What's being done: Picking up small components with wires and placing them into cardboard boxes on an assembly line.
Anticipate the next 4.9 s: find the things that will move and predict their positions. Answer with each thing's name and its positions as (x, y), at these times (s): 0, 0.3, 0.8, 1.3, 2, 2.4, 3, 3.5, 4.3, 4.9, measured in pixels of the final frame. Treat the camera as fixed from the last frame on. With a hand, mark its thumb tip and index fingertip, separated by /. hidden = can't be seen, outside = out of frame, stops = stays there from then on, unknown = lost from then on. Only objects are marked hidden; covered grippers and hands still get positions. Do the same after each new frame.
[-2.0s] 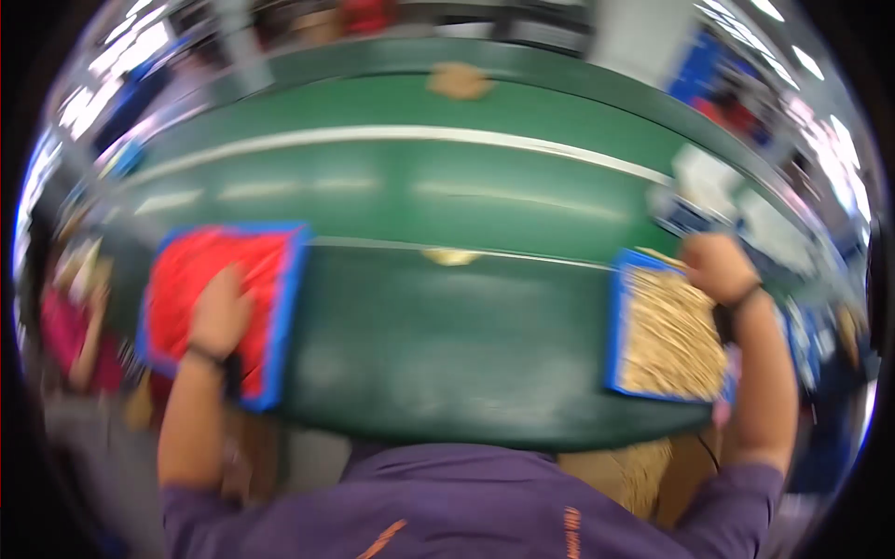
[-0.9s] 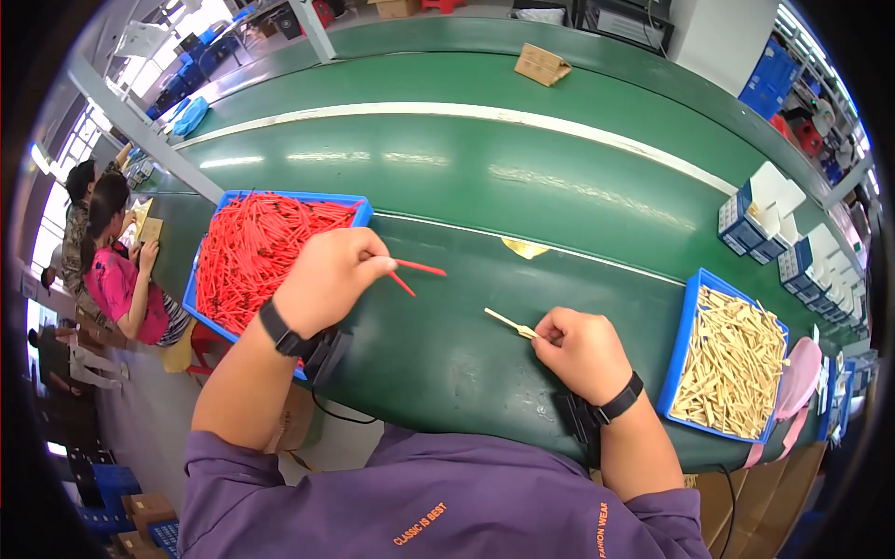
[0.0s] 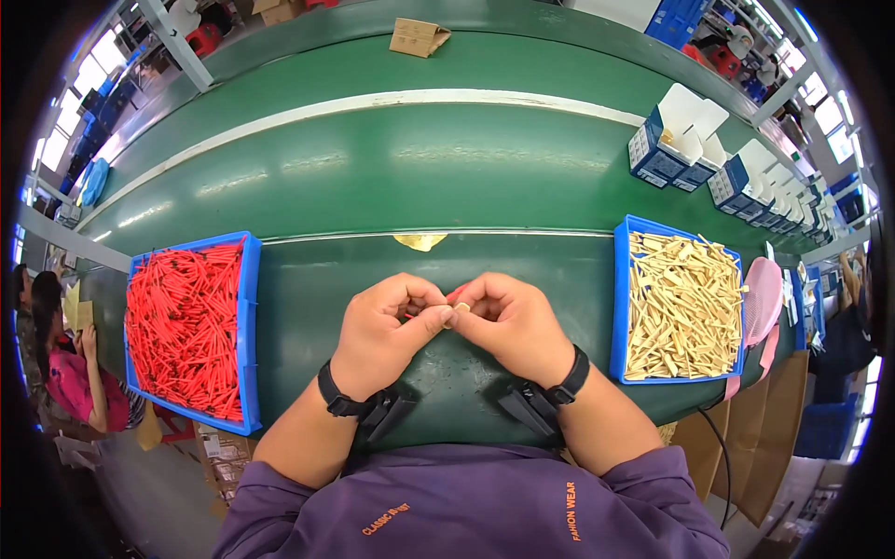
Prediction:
small wooden spatula: (461, 306) (465, 313) (468, 300) (467, 311) (670, 137) hidden hidden hidden hidden hidden
thin red brush stick: (454, 295) (456, 305) (453, 302) (578, 211) (668, 143) hidden hidden hidden hidden hidden
thin red brush stick: (374, 314) (404, 313) (390, 308) (378, 303) (397, 314) (380, 310) (391, 310) (391, 313) (451, 299) (593, 235)
small wooden spatula: hidden hidden hidden hidden hidden hidden hidden hidden (477, 311) (458, 294)
left hand: (442, 311)/(438, 303) (436, 336)/(439, 321) (443, 311)/(448, 315) (435, 331)/(441, 337) (390, 295)/(395, 285) (342, 301)/(346, 289) (363, 337)/(373, 302) (375, 318)/(374, 314) (436, 297)/(436, 283) (427, 315)/(435, 324)
right hand: (457, 315)/(463, 315) (459, 320)/(466, 310) (461, 312)/(464, 305) (456, 314)/(450, 308) (683, 137)/(684, 139) (670, 144)/(667, 145) (672, 199)/(670, 191) (661, 261)/(657, 255) (484, 301)/(484, 296) (440, 303)/(439, 295)

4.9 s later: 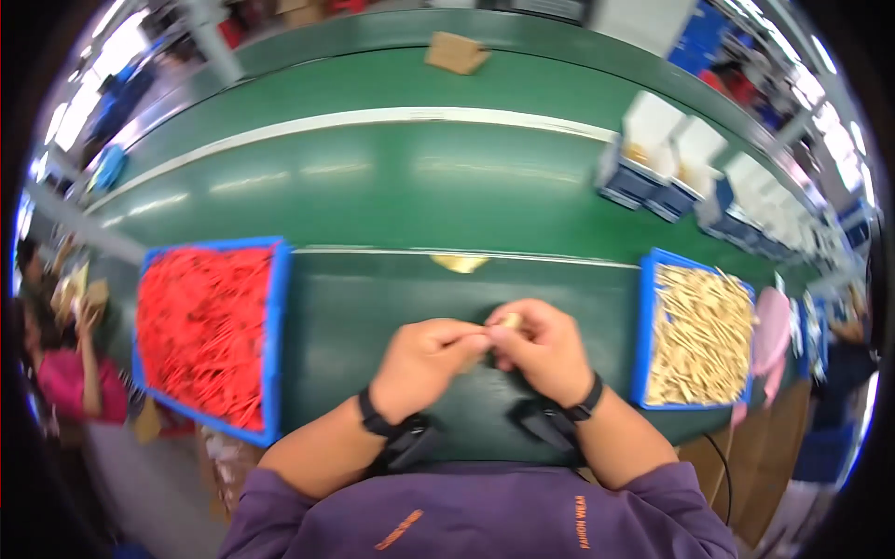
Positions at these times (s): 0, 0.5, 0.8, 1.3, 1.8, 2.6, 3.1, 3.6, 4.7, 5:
thin red brush stick: (642, 277) (726, 240) (761, 222) hidden hidden hidden hidden hidden hidden hidden
small wooden spatula: (510, 321) (690, 258) (759, 227) hidden hidden hidden hidden hidden hidden hidden
small wooden spatula: hidden hidden hidden hidden hidden (694, 256) (525, 341) (501, 363) (735, 211) (727, 211)
thin red brush stick: hidden hidden hidden hidden hidden hidden hidden (445, 323) (736, 207) (725, 219)
left hand: (478, 339)/(483, 349) (470, 344)/(473, 360) (452, 322)/(462, 318) (447, 314)/(451, 308) (446, 321)/(451, 309) (232, 321)/(230, 309) (223, 310)/(223, 295) (435, 319)/(433, 309) (499, 334)/(501, 325) (495, 330)/(496, 323)
right hand: (494, 330)/(490, 320) (495, 339)/(488, 327) (770, 234)/(762, 231) (729, 200)/(726, 200) (714, 214)/(712, 213) (711, 266)/(713, 262) (539, 337)/(536, 329) (512, 352)/(512, 344) (751, 206)/(752, 207) (730, 214)/(729, 216)

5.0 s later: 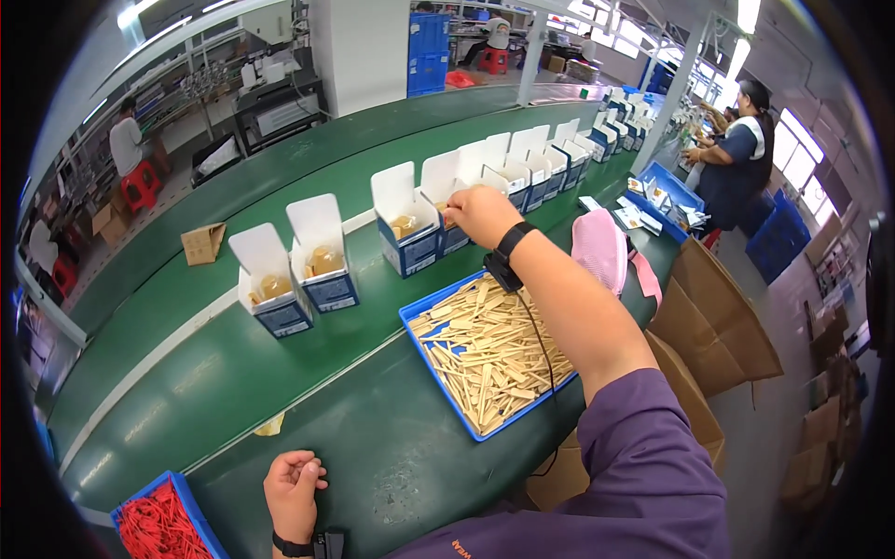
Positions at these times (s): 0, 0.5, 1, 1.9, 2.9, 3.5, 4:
small wooden spatula: hidden hidden hidden hidden (460, 261) (318, 523) (326, 461)
left hand: (312, 462)/(311, 456) (301, 461)/(301, 455) (303, 460)/(302, 454) (258, 521)/(248, 503) (186, 533)/(185, 535) (188, 553)/outside (310, 481)/(317, 479)
right hand: (447, 209)/(452, 209) (445, 214)/(451, 216) (445, 228)/(443, 228) (422, 213)/(425, 211) (448, 241)/(437, 238) (321, 510)/(310, 503) (307, 473)/(300, 467)

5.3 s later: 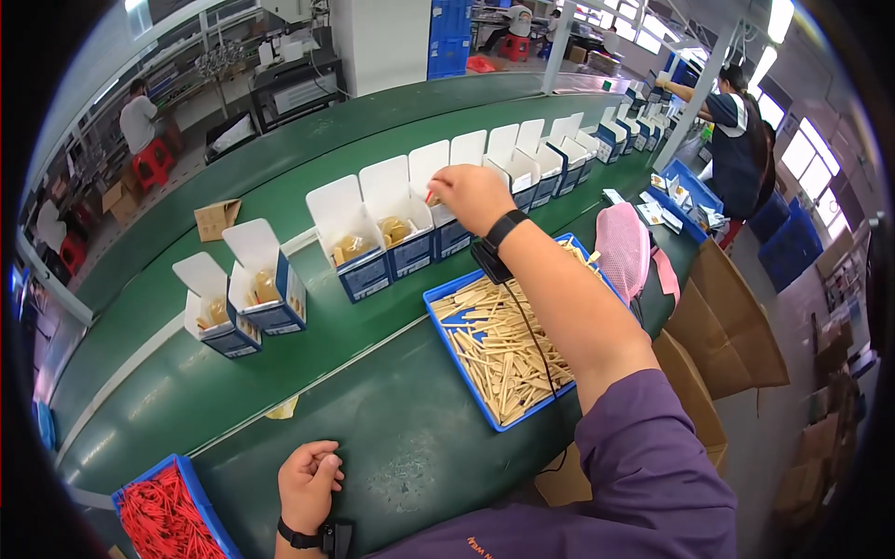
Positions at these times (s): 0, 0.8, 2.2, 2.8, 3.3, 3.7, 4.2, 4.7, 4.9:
small wooden spatula: hidden hidden (360, 403) (352, 420) (362, 440) hidden hidden hidden (413, 267)
thin red brush stick: hidden hidden hidden (348, 418) (353, 424) (356, 428) (362, 429) (352, 450) (416, 257)
left hand: (335, 458)/(338, 449) (329, 461)/(328, 448) (205, 524)/(196, 512) (332, 432)/(333, 426) (350, 444)/(343, 435) (350, 446)/(349, 439) (357, 444)/(360, 436) (349, 460)/(358, 451) (338, 465)/(337, 448)
right hand: (436, 183)/(441, 182) (445, 224)/(450, 224) (386, 379)/(386, 373) (368, 410)/(358, 405) (366, 441)/(358, 434) (367, 427)/(363, 424) (368, 419)/(367, 414) (354, 434)/(352, 432) (441, 253)/(439, 258)

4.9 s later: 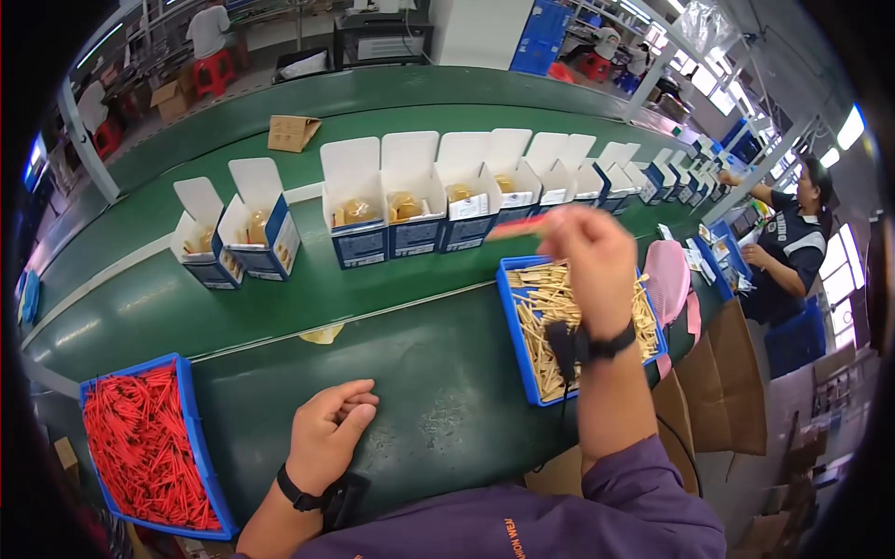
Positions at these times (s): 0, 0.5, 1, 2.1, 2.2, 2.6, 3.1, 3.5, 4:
small wooden spatula: (515, 232) (550, 184) hidden hidden hidden hidden hidden hidden hidden
thin red brush stick: (520, 224) (553, 195) hidden hidden hidden hidden hidden hidden hidden
left hand: (366, 408)/(370, 390) (371, 392)/(372, 380) (255, 435)/(251, 418) (106, 493)/(93, 494) (109, 491)/(94, 490) (161, 476)/(125, 443) (239, 294)/(216, 282) (271, 380)/(257, 346) (263, 417)/(261, 399)
right hand: (546, 227)/(539, 231) (559, 182)/(561, 183) (547, 183)/(547, 185) (545, 174)/(549, 180) (544, 172)/(549, 178) (536, 170)/(543, 175) (543, 169)/(548, 174) (494, 189)/(505, 196) (448, 211)/(450, 209)

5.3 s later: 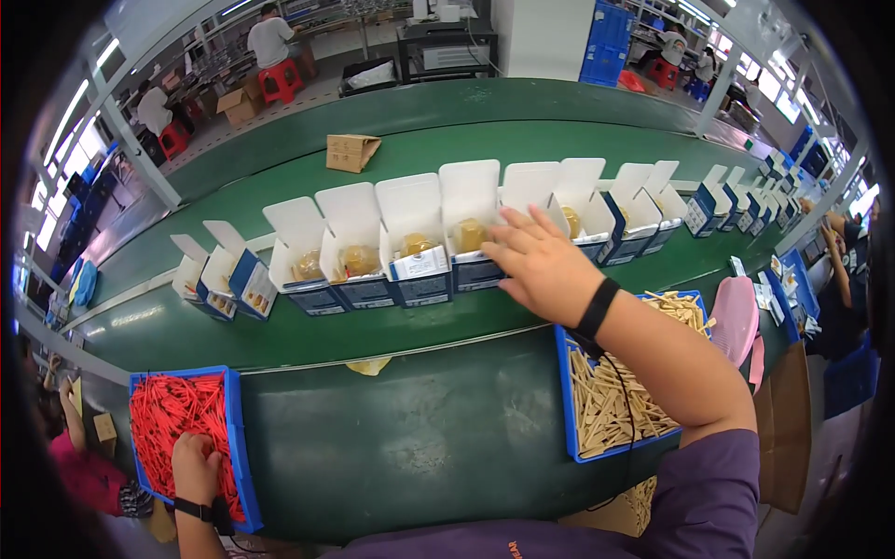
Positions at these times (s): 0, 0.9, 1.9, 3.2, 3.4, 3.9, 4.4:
small wooden spatula: hidden hidden (449, 412) (439, 391) (446, 237) hidden hidden
thin red brush stick: hidden hidden hidden (444, 381) (448, 231) (433, 277) (432, 261)
left hand: (211, 456)/(205, 443) (209, 435)/(207, 435) (417, 422)/(416, 418) (426, 418)/(432, 406) (430, 418)/(430, 398) (437, 419)/(436, 398) (446, 416)/(447, 398)
right hand: (507, 277)/(500, 261) (591, 310)/(595, 305) (424, 424)/(424, 416) (459, 368)/(457, 366) (462, 233)/(467, 223) (440, 274)/(450, 275) (438, 253)/(448, 255)

